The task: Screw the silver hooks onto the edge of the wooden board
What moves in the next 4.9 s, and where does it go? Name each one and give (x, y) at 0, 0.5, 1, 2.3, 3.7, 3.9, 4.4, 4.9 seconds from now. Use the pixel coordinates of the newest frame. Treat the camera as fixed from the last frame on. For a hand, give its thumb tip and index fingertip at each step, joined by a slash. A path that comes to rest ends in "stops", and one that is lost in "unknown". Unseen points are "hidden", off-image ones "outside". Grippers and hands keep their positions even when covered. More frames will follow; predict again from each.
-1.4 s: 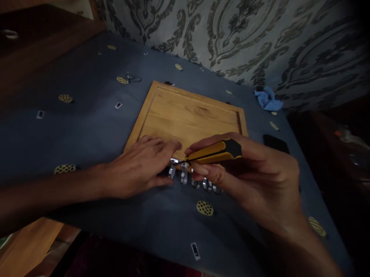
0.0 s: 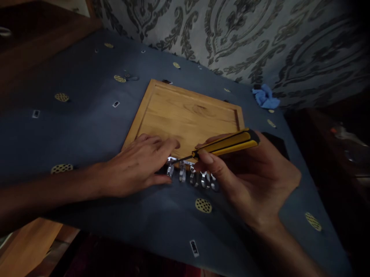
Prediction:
yellow and black screwdriver: (219, 146) (206, 159) (198, 144) (215, 140) (200, 158) (197, 158) (195, 146) (220, 141)
right hand: (194, 153)/(205, 152) (187, 168)/(184, 151) (173, 161)/(187, 152) (186, 150)/(197, 142) (182, 170)/(173, 150) (179, 170)/(178, 155) (181, 157)/(176, 139) (198, 141)/(212, 144)

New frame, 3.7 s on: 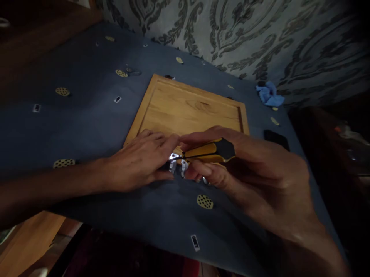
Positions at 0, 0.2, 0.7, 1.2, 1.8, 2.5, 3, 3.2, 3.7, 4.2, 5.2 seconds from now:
yellow and black screwdriver: (205, 152) (203, 152) (200, 140) (227, 135) (216, 136) (205, 151) (208, 146) (209, 146) (211, 146) (213, 146) (214, 146)
left hand: (174, 174)/(177, 159) (174, 175)/(175, 160) (174, 175)/(177, 155) (171, 174)/(177, 152) (173, 175)/(175, 154) (173, 175)/(180, 152) (175, 175)/(179, 153) (173, 176)/(180, 151) (170, 177)/(179, 147) (166, 174)/(177, 146) (173, 174)/(182, 151)
right hand: (187, 165)/(178, 145) (184, 165)/(183, 150) (186, 152)/(180, 133) (204, 135)/(219, 138) (194, 137)/(210, 139) (184, 161)/(191, 149) (188, 155)/(195, 145) (188, 155)/(198, 148) (189, 156)/(200, 145) stops

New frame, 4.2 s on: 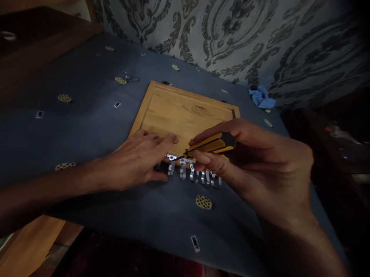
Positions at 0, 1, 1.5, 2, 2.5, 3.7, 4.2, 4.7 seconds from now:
yellow and black screwdriver: (206, 145) (208, 146) (206, 149) (228, 136) (214, 138) (206, 158) (208, 156) (274, 125)
left hand: (166, 176)/(175, 149) (172, 176)/(181, 153) (173, 177)/(181, 152) (172, 177)/(178, 155) (171, 175)/(176, 155) (171, 176)/(177, 155) (171, 175)/(177, 155) (169, 175)/(173, 157)
right hand: (186, 155)/(196, 146) (187, 157)/(196, 145) (189, 155)/(197, 140) (210, 132)/(227, 136) (193, 141)/(216, 140) (190, 167)/(193, 158) (189, 164)/(199, 160) (255, 123)/(280, 121)

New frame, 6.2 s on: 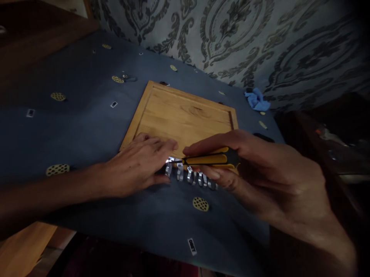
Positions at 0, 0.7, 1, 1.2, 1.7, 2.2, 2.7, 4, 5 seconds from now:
yellow and black screwdriver: (207, 159) (201, 155) (202, 155) (202, 154) (211, 144) (209, 144) (207, 152) (212, 146) (205, 159)
right hand: (197, 170)/(191, 156) (186, 166)/(185, 144) (186, 165)/(192, 145) (190, 166)/(187, 141) (202, 141)/(212, 140) (195, 147)/(205, 141) (195, 158)/(199, 143) (197, 145)/(213, 146) (188, 168)/(202, 156)

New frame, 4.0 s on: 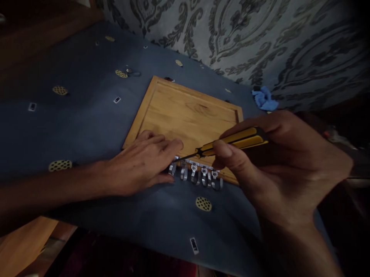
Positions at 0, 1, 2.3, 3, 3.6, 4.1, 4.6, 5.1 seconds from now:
yellow and black screwdriver: (223, 145) (216, 158) (218, 148) (215, 153) (228, 148) (217, 150) (215, 153) (215, 154)
right hand: (206, 144)/(224, 145) (197, 167)/(214, 156) (199, 150)/(212, 145) (201, 159)/(209, 138) (214, 144)/(226, 148) (203, 148)/(208, 149) (200, 159)/(203, 146) (201, 158)/(204, 147)

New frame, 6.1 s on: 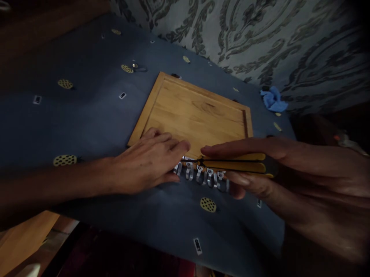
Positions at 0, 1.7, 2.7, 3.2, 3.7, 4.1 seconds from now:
yellow and black screwdriver: (230, 164) hidden (230, 160) (233, 162) (263, 159) (279, 148)
left hand: (177, 176)/(183, 157) (177, 176)/(183, 157) (181, 174)/(185, 157) (179, 173)/(184, 158) (176, 177)/(182, 159) (181, 163)/(183, 145)

